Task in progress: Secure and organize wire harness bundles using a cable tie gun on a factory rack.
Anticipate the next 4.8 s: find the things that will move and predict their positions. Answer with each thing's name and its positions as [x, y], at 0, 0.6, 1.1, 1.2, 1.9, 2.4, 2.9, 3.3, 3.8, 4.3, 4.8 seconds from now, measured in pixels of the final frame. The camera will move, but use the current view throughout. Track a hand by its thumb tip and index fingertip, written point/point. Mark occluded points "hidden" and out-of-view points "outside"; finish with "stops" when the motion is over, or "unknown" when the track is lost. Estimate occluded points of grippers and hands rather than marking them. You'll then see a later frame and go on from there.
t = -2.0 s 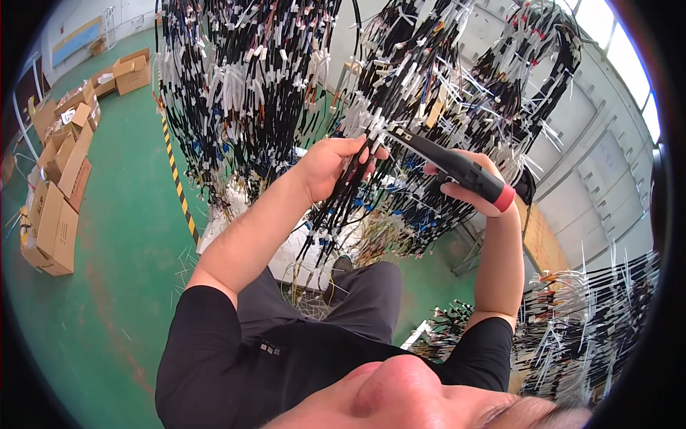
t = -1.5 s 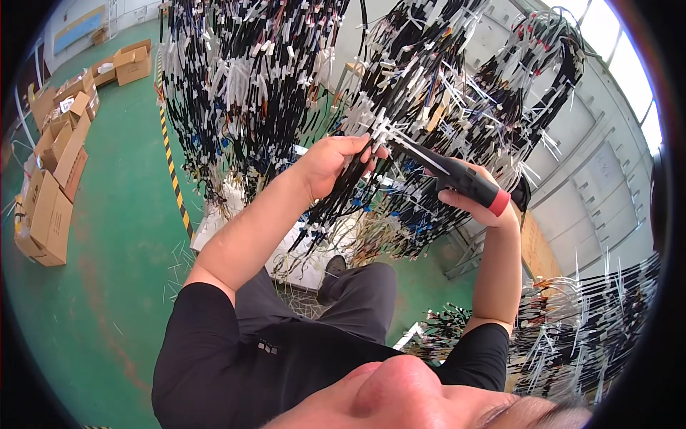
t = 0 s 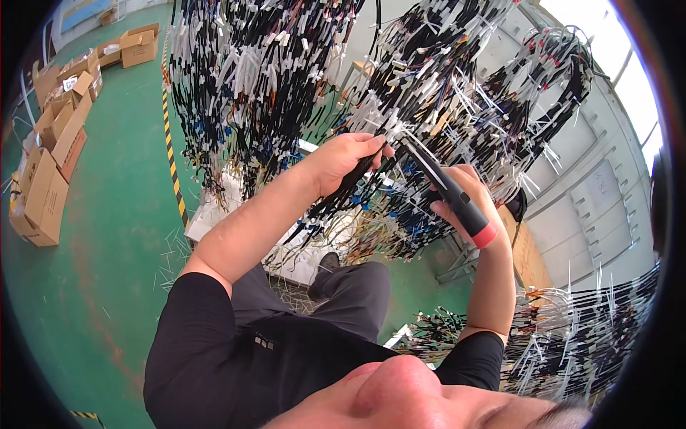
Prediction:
black cable tie gun with red cap: [454, 195] [419, 193] [469, 168] [465, 164] [446, 177] [406, 192] [398, 211] [348, 223] [364, 224] [408, 182] [415, 172]
black wire harness bundle with white ties: [368, 159] [366, 155] [363, 148] [363, 148] [365, 147] [360, 137] [341, 130] [350, 137] [326, 108] [335, 115] [348, 124]
left hand: [381, 137]/[390, 154] [385, 141]/[386, 153] [369, 126]/[376, 149] [368, 121]/[371, 151] [371, 122]/[362, 155] [376, 146]/[370, 131] [352, 145]/[356, 139] [357, 143]/[361, 141] [330, 119]/[324, 95] [339, 119]/[344, 122] [350, 119]/[351, 137]
right hand: [432, 202]/[436, 173] [433, 193]/[434, 169] [445, 178]/[444, 157] [445, 177]/[439, 156] [425, 181]/[423, 162] [414, 194]/[419, 168] [378, 209]/[399, 189] [320, 235]/[342, 194] [343, 220]/[360, 202] [388, 180]/[399, 158] [393, 182]/[393, 160]

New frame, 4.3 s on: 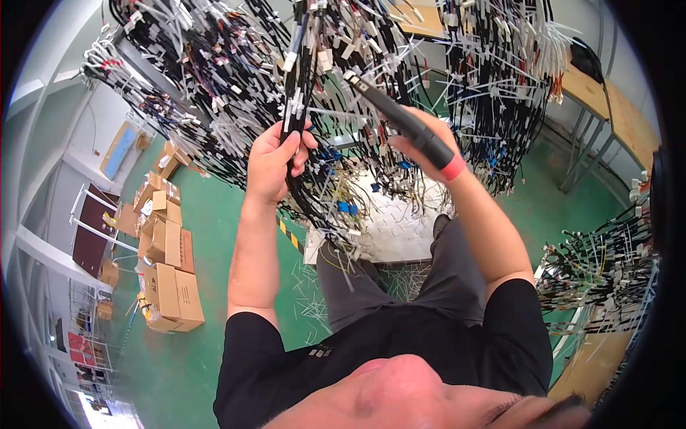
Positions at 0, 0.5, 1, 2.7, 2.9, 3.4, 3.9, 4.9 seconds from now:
black cable tie gun with red cap: [415, 131] [412, 116] [416, 123] [406, 172] [401, 171] [403, 172] [401, 176] [463, 184]
black wire harness bundle with white ties: [293, 127] [309, 125] [312, 124] [359, 158] [353, 163] [362, 170] [360, 182] [367, 186]
left hand: [296, 128]/[308, 124] [305, 121]/[323, 131] [314, 123]/[330, 128] [303, 168]/[313, 143] [345, 205]/[333, 181] [345, 244]/[341, 240] [349, 353]/[332, 346] [378, 233]/[378, 226]
right hand: [391, 144]/[386, 114] [395, 144]/[380, 121] [400, 146]/[386, 125] [391, 203]/[376, 174] [391, 203]/[372, 168] [402, 208]/[382, 187] [400, 210]/[382, 183] [437, 206]/[436, 176]

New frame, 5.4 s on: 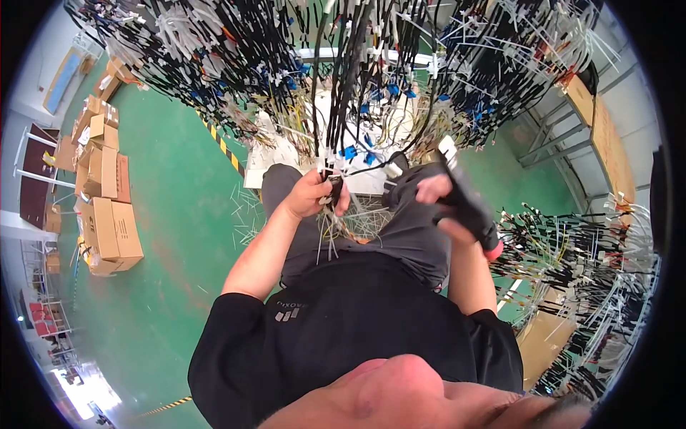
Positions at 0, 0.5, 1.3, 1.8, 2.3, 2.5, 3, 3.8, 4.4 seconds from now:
black cable tie gun with red cap: [468, 206] [387, 103] [433, 135] [491, 137] [462, 184] [407, 179] [407, 164] [407, 186] [406, 210]
black wire harness bundle with white ties: [336, 134] [335, 147] [330, 146] [310, 140] [315, 140] [319, 145] [317, 146] [317, 143] [336, 149]
left hand: [329, 182]/[342, 194] [319, 200]/[338, 221] [327, 197]/[347, 193] [312, 190]/[315, 183] [318, 183]/[324, 185] [319, 182]/[323, 199] [319, 180]/[329, 184] [316, 182]/[318, 201] [332, 190]/[335, 206]
right hand: [439, 221]/[436, 187] [399, 138]/[359, 111] [415, 172]/[394, 139] [462, 167]/[457, 129] [425, 197]/[435, 168] [389, 211]/[378, 180] [390, 186]/[384, 145] [395, 199]/[386, 173] [402, 209]/[385, 188]

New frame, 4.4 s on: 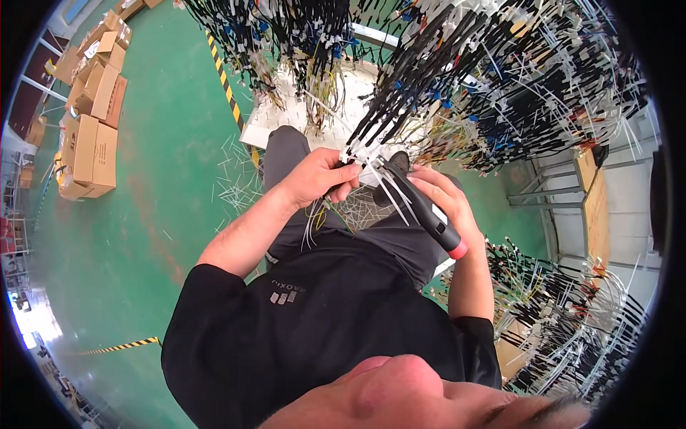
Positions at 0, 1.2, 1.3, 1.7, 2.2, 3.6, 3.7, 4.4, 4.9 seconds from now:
black cable tie gun with red cap: [423, 209] [458, 192] [452, 210] [412, 204] [427, 201] [416, 218] [416, 218] [415, 215] [439, 212]
black wire harness bundle with white ties: [373, 129] [373, 122] [373, 123] [382, 128] [380, 134] [391, 134] [391, 134] [394, 133] [381, 128]
left hand: [356, 168]/[353, 184] [354, 154]/[362, 164] [353, 154]/[364, 163] [359, 164]/[373, 168] [355, 170]/[378, 188] [363, 167]/[379, 173] [364, 169]/[380, 172] [363, 180]/[369, 180] [358, 161]/[356, 174]
right hand: [419, 207]/[411, 181] [445, 189]/[452, 169] [434, 203]/[436, 182] [423, 194]/[411, 173] [427, 196]/[413, 175] [424, 209]/[410, 187] [424, 208]/[409, 186] [419, 209]/[416, 194] [431, 204]/[432, 184]

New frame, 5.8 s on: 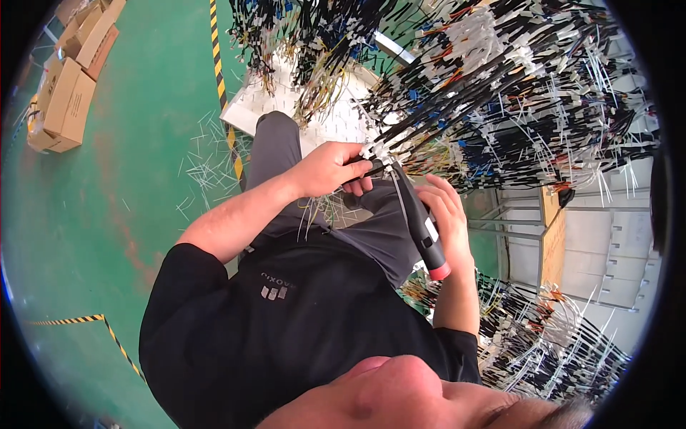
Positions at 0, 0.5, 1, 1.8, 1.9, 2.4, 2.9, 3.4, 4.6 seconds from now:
black cable tie gun with red cap: [419, 223] [423, 224] [414, 206] [420, 210] [422, 212] [426, 214] [422, 219] [419, 220] [429, 187]
black wire harness bundle with white ties: [397, 137] [390, 138] [385, 134] [385, 135] [385, 133] [394, 140] [395, 142] [394, 137] [369, 108]
left hand: [368, 163]/[367, 175] [362, 154]/[363, 168] [361, 151]/[358, 164] [361, 153]/[356, 173] [360, 154]/[355, 174] [369, 159]/[360, 176] [370, 164]/[359, 180] [365, 159]/[359, 176] [333, 128]/[334, 144]
right hand: [420, 215]/[420, 196] [424, 212]/[424, 194] [421, 199]/[420, 180] [409, 208]/[409, 188] [412, 210]/[412, 190] [414, 212]/[413, 190] [413, 218]/[417, 206] [411, 217]/[420, 208] [421, 188]/[423, 166]

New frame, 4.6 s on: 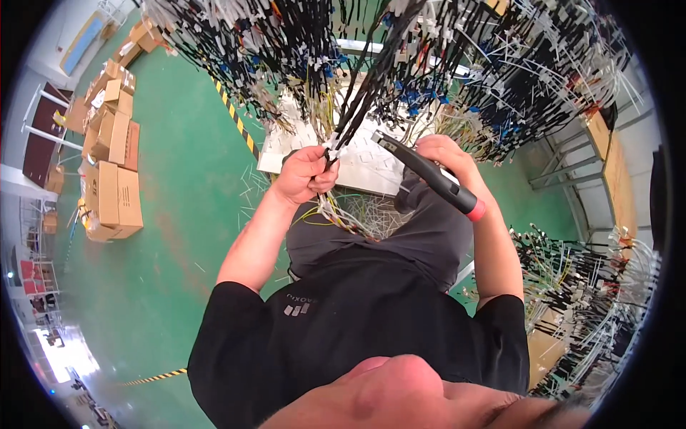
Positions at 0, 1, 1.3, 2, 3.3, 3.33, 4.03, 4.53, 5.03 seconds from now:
black cable tie gun with red cap: [434, 176] [426, 199] [420, 206] [425, 164] [426, 215] [428, 217] [431, 219] [429, 217] [417, 233]
black wire harness bundle with white ties: [348, 123] [362, 127] [395, 134] [406, 156] [355, 151] [358, 152] [384, 165] stops
left hand: [322, 156]/[331, 169] [344, 167]/[355, 170] [367, 189]/[380, 170] [385, 214]/[391, 184] [332, 176]/[339, 190] [336, 177]/[343, 190] [359, 197]/[361, 168] stops
right hand: [427, 181]/[421, 157] [427, 192]/[425, 173] [396, 214]/[394, 191] [398, 183]/[395, 160] [411, 228]/[403, 208] [412, 230]/[404, 210] [423, 234]/[413, 215] [417, 237]/[410, 216] [410, 238]/[403, 217]

